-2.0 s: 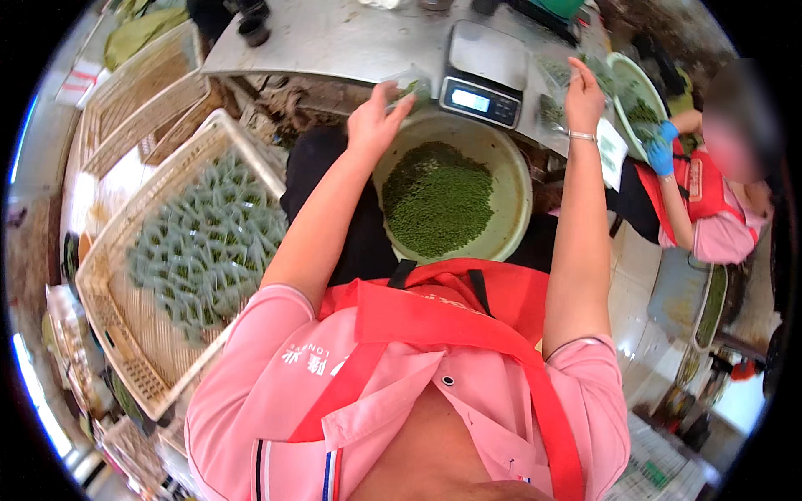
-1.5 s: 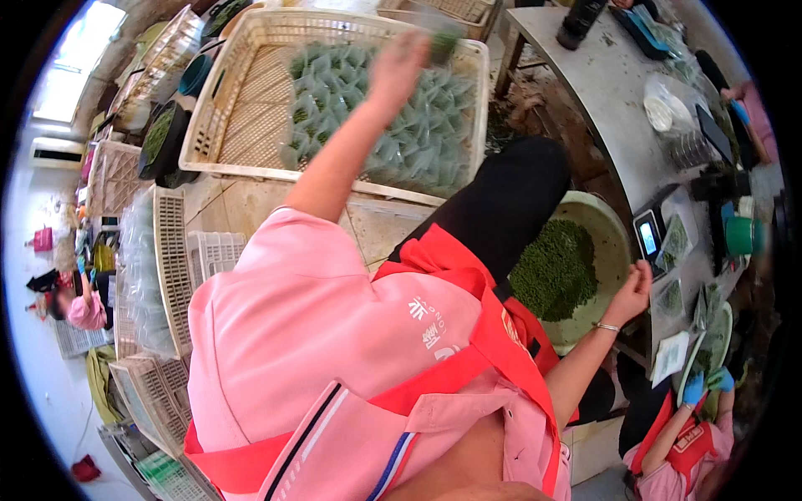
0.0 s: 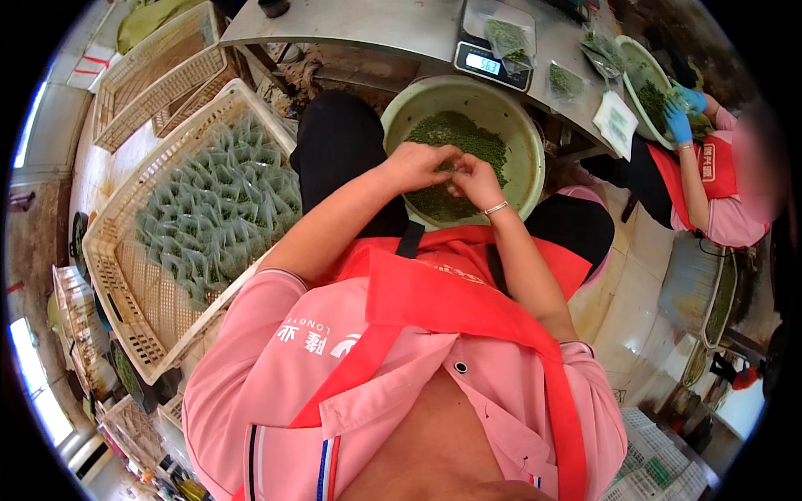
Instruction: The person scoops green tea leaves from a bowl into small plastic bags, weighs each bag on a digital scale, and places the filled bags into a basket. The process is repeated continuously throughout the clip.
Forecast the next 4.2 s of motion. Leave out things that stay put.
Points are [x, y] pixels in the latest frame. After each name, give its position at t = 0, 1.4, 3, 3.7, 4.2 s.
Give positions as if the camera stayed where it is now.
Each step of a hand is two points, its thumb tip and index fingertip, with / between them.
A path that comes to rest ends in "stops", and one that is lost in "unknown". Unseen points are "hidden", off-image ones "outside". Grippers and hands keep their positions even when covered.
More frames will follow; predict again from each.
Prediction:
left hand: [446, 174]/[453, 157] [440, 152]/[442, 143] [450, 147]/[453, 128] [450, 162]/[448, 152] [458, 160]/[449, 153]
right hand: [450, 174]/[451, 171] [503, 76]/[506, 72] [481, 113]/[481, 112] [474, 144]/[474, 144] [503, 81]/[513, 71]

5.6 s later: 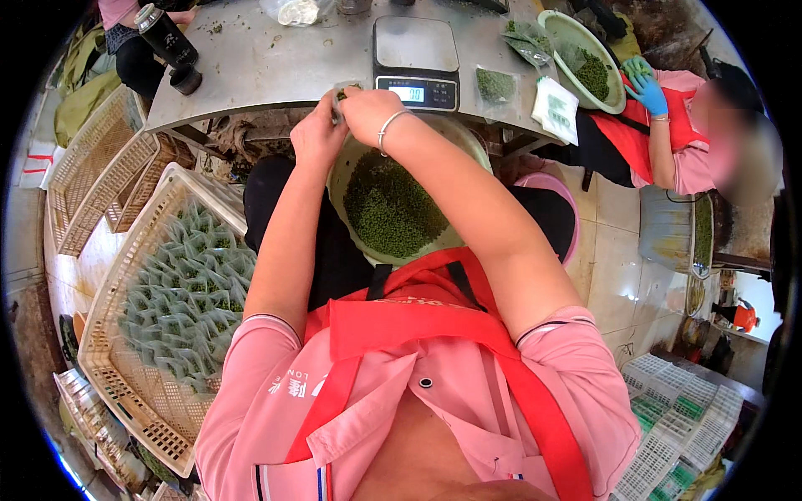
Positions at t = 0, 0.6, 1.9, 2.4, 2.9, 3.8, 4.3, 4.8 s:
small clear bag of greens: [343, 99] [341, 100] [142, 354] hidden hidden hidden hidden hidden
small clear bag of greens: [495, 85] [494, 79] [423, 53] stops
left hand: [348, 116]/[332, 94] [330, 103]/[320, 102] [149, 345]/[135, 350] [370, 184]/[369, 174] [376, 179]/[375, 170] [390, 186]/[387, 177] [384, 171]/[381, 160] [383, 168]/[380, 161]
right hand: [353, 118]/[347, 113] [508, 97]/[500, 80] [387, 248]/[396, 239] [413, 187]/[412, 178] [431, 92]/[428, 73] [418, 177]/[418, 175] [413, 184]/[406, 180] [442, 94]/[437, 89]

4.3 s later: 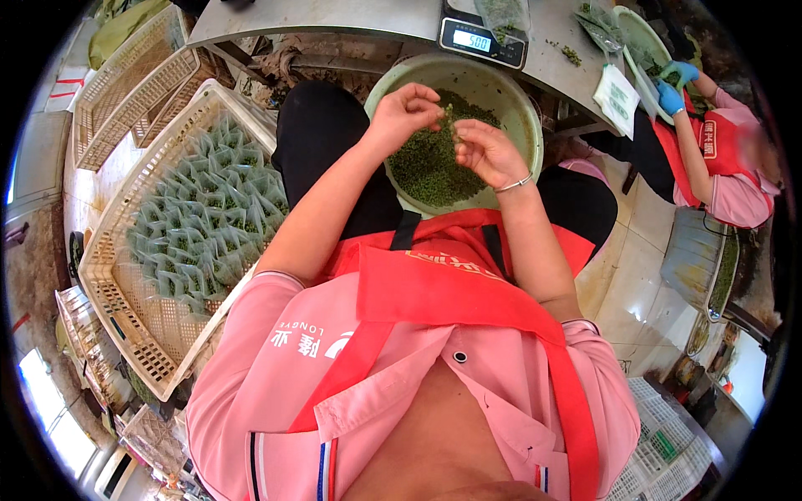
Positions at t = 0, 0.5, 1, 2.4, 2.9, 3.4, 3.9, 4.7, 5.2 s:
right hand: [465, 130]/[458, 124] [511, 48]/[507, 43] [427, 189]/[425, 183] [459, 100]/[458, 104] [500, 61]/[493, 59] [431, 197]/[425, 194] [489, 83]/[487, 81] [435, 177]/[433, 176] [510, 56]/[511, 52]

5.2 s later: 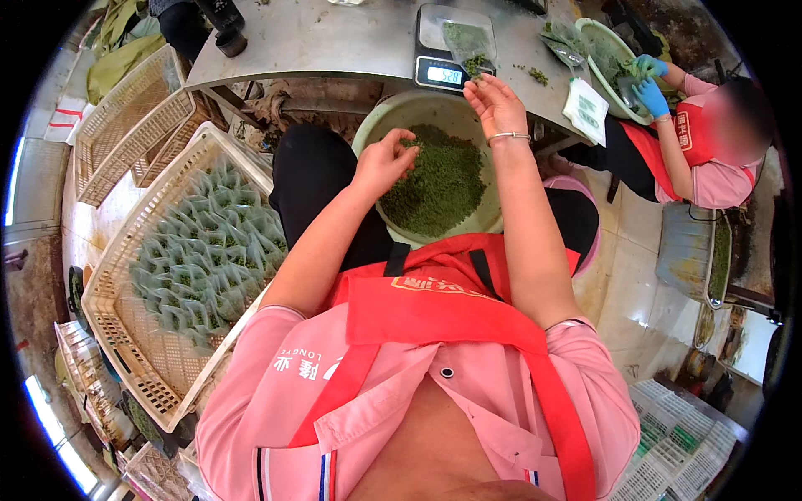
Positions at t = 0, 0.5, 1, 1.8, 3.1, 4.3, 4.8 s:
small clear bag of greens: [466, 44] [466, 44] [447, 31] [392, 68] [389, 69] [177, 356] hidden
small green sprig: [538, 75] [538, 75] [538, 75] [538, 75] [537, 76] [436, 153] [420, 165]
left hand: [416, 152]/[410, 141] [379, 79]/[377, 72] [387, 77]/[376, 63] [390, 88]/[379, 66] [383, 75]/[365, 70] [169, 349]/[170, 354] [255, 220]/[248, 208]
right hand: [481, 86]/[482, 82] [463, 129]/[463, 118] [448, 53]/[445, 51] [404, 85]/[393, 77] [549, 72]/[550, 64] [443, 151]/[443, 147] [437, 160]/[430, 155]

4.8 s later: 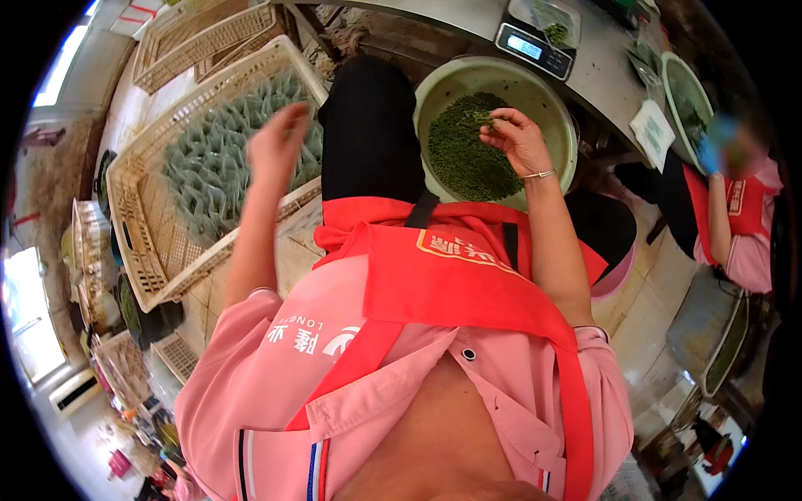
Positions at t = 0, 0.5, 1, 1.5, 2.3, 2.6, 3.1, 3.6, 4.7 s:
left hand: [304, 121]/[301, 109] [484, 125]/[486, 118] [481, 129]/[477, 131] [478, 118]/[476, 120] [479, 120]/[477, 121] [463, 106]/[464, 104] [475, 120]/[474, 120] [439, 83]/[440, 82] [428, 31]/[430, 30]
right hand: [498, 121]/[493, 114] [489, 134]/[486, 126] [486, 133]/[487, 126] [501, 122]/[501, 118] [495, 126]/[497, 126] [508, 126]/[511, 122] [487, 127]/[485, 121] [519, 123]/[515, 120] [556, 115]/[557, 102]

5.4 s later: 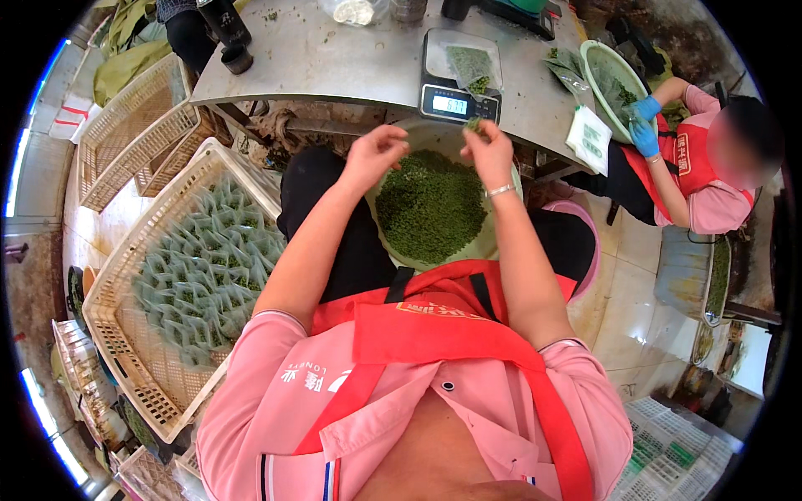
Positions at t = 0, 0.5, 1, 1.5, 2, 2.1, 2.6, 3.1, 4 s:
left hand: [406, 147]/[406, 134] [427, 175]/[423, 168] [429, 169]/[421, 165] [432, 170]/[426, 161] [435, 176]/[430, 178] [435, 178]/[429, 180] [437, 182]/[425, 174] [434, 177]/[418, 176] [432, 171]/[416, 173]
right hand: [464, 130]/[468, 128] [449, 159]/[447, 162] [471, 107]/[473, 88] [465, 144]/[468, 142] [445, 162]/[448, 162] [451, 161]/[453, 159] [472, 103]/[478, 89] [460, 148]/[463, 149] [465, 110]/[471, 92]

